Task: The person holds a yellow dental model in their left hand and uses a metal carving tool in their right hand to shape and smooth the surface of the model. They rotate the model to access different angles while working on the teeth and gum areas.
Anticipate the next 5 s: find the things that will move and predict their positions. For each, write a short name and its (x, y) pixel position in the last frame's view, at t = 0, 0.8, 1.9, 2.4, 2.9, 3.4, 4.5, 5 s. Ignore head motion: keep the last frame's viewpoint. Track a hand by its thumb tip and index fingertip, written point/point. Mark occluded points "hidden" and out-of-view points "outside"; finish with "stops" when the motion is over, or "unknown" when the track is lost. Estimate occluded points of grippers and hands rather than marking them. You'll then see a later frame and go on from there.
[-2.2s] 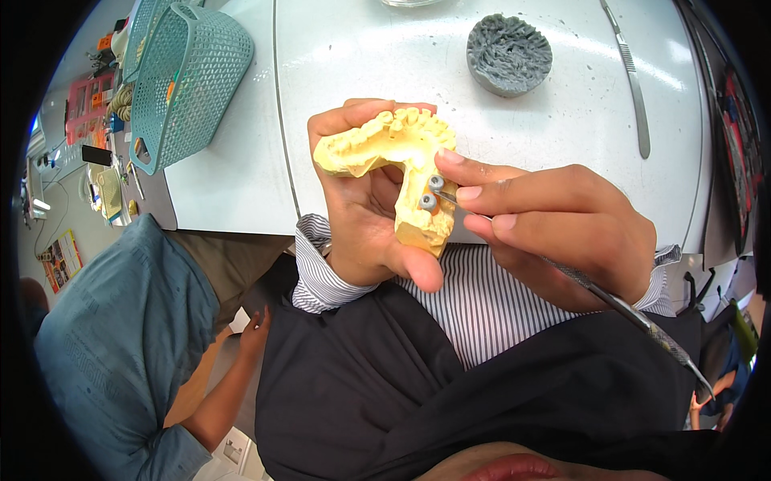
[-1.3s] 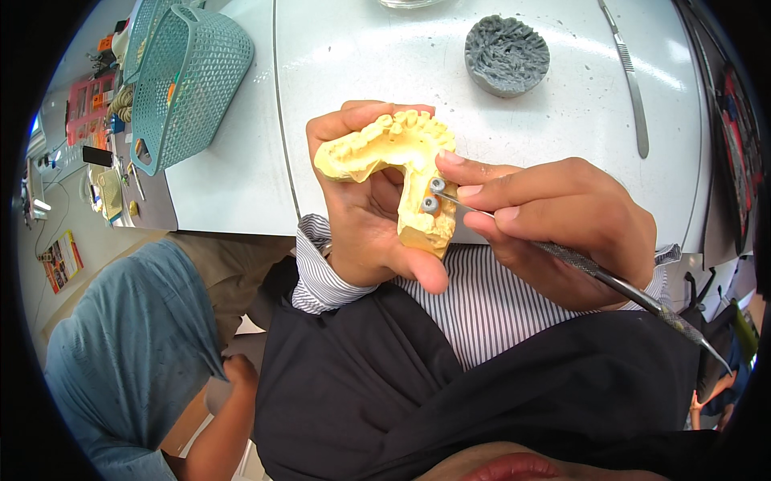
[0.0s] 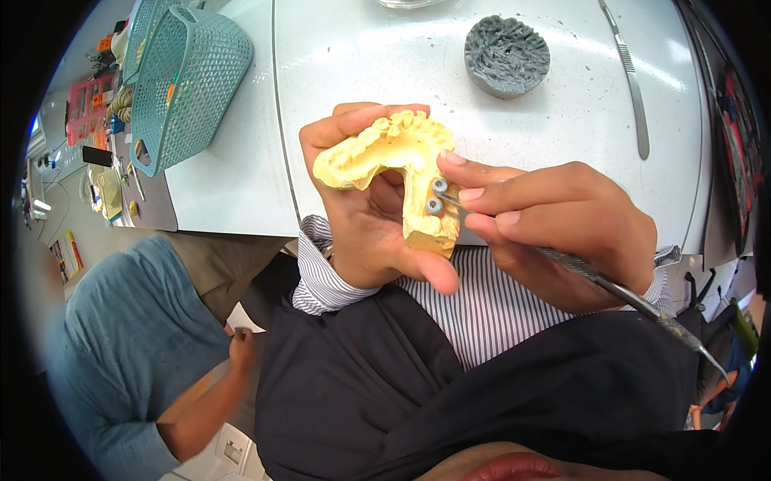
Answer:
yellow dental model: hidden hidden (415, 157) (407, 155) (430, 157) (414, 156) (403, 162) (452, 198)
double-ended metal carving tool: (589, 272) (599, 265) (605, 247) (596, 257) (613, 273) (604, 264) (638, 201) (670, 238)
right hand: (488, 226)/(505, 220) (486, 219)/(509, 210) (492, 218)/(515, 199) (485, 216)/(497, 203) (499, 221)/(526, 213) (492, 223)/(511, 208) (581, 160)/(598, 151) (626, 211)/(638, 193)

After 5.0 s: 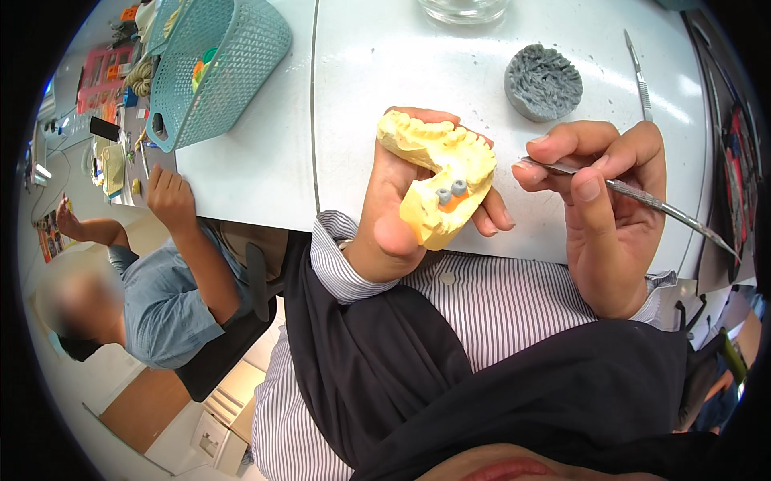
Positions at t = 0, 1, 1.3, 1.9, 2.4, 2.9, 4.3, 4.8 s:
double-ended metal carving tool: (632, 194) (554, 238) (556, 243) (555, 232) (562, 233) (563, 237) (563, 245) (564, 237)
right hand: (589, 169)/(602, 161) (476, 209)/(493, 187) (478, 209)/(495, 187) (480, 203)/(492, 182) (478, 206)/(500, 180) (478, 209)/(503, 182) stops

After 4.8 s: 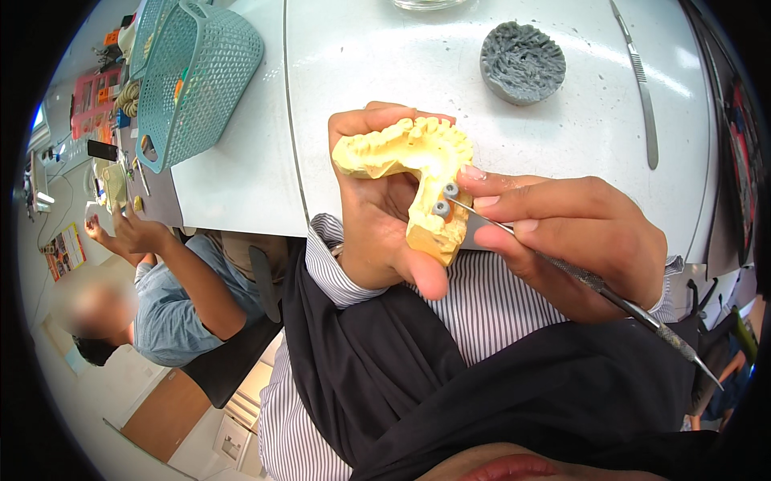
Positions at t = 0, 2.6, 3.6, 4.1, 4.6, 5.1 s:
double-ended metal carving tool: (593, 283) (602, 274) (604, 260) (611, 260) (611, 260) (605, 259)
right hand: (503, 243)/(529, 230) (501, 243)/(536, 225) (495, 231)/(520, 213) stops

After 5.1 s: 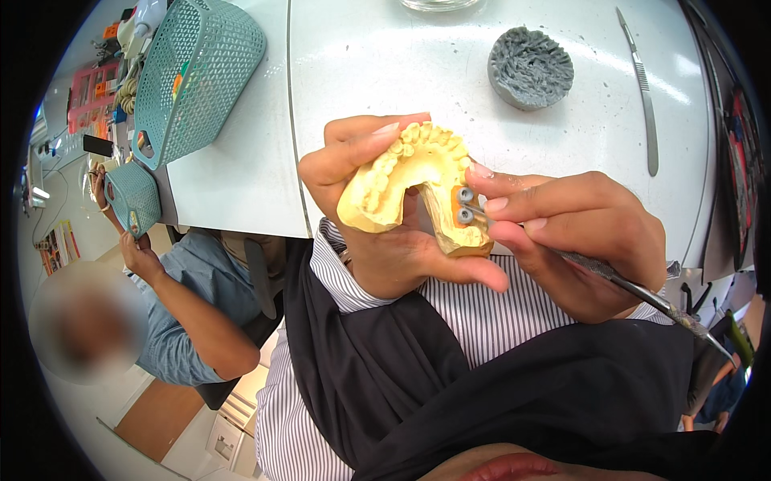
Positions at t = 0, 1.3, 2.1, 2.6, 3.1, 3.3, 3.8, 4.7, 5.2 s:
yellow dental model: (422, 172) (463, 180) (450, 182) (449, 175) (413, 156) (441, 170) (444, 168) stops
double-ended metal carving tool: (607, 273) (630, 270) (574, 303) (585, 279) (545, 261) (581, 305) (584, 310) (596, 284) (590, 288)
left hand: (505, 297)/(380, 126) (327, 169)/(445, 91) (348, 231)/(446, 102) (361, 239)/(432, 95) (373, 273)/(362, 98) (392, 309)/(367, 100) (412, 317)/(374, 96) (427, 326)/(375, 94) (427, 315)/(376, 94)
right hand: (510, 244)/(533, 228) (545, 244)/(581, 224) (508, 243)/(528, 252) (509, 235)/(529, 232) (473, 234)/(487, 212) (505, 257)/(530, 245) (499, 252)/(529, 241) (510, 249)/(539, 236) (513, 245)/(528, 233)

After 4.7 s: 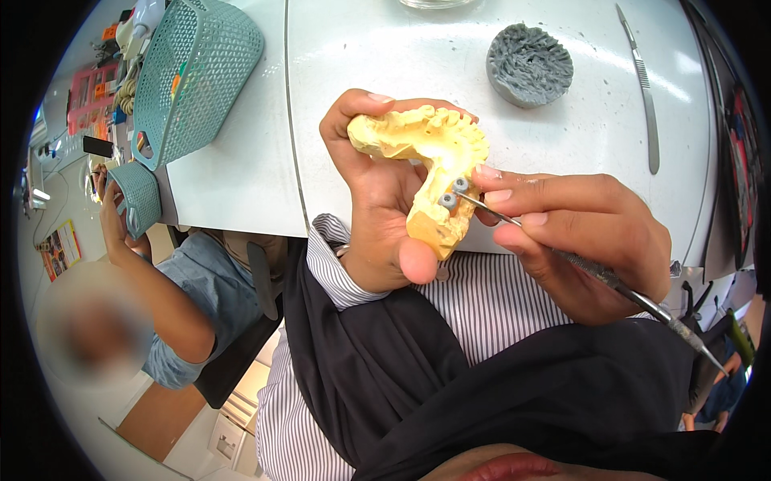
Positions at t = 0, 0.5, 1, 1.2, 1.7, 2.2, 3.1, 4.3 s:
yellow dental model: (438, 154) (438, 151) (438, 152) (439, 153) (441, 153) (453, 162) (444, 157) (438, 155)
left hand: (422, 319)/(369, 87) (422, 307)/(370, 87) (420, 302)/(371, 89) (416, 320)/(369, 89) (426, 311)/(371, 90) (335, 216)/(427, 84) (413, 289)/(388, 85) (433, 322)/(372, 98)

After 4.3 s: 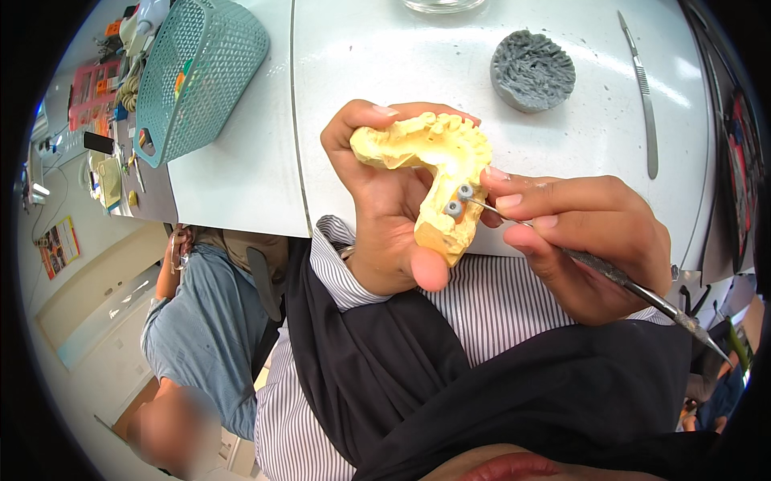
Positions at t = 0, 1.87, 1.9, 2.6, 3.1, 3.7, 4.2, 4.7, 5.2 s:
yellow dental model: (441, 160) (437, 165) (438, 165) (434, 168) (431, 169) (434, 170) (430, 170) stops
double-ended metal carving tool: (608, 271) (595, 291) (596, 293) (613, 270) (607, 277) (618, 264) (610, 276) (616, 264) (617, 267)
left hand: (435, 325)/(375, 101) (437, 326)/(374, 101) (443, 328)/(372, 105) (476, 290)/(365, 141) (496, 248)/(362, 149) (499, 222)/(366, 161) (506, 251)/(365, 162) (508, 274)/(359, 163) (504, 285)/(350, 167)
right hand: (517, 241)/(544, 225) (507, 248)/(538, 237) (508, 248)/(537, 238) (516, 246)/(530, 233) (512, 249)/(537, 234) stops

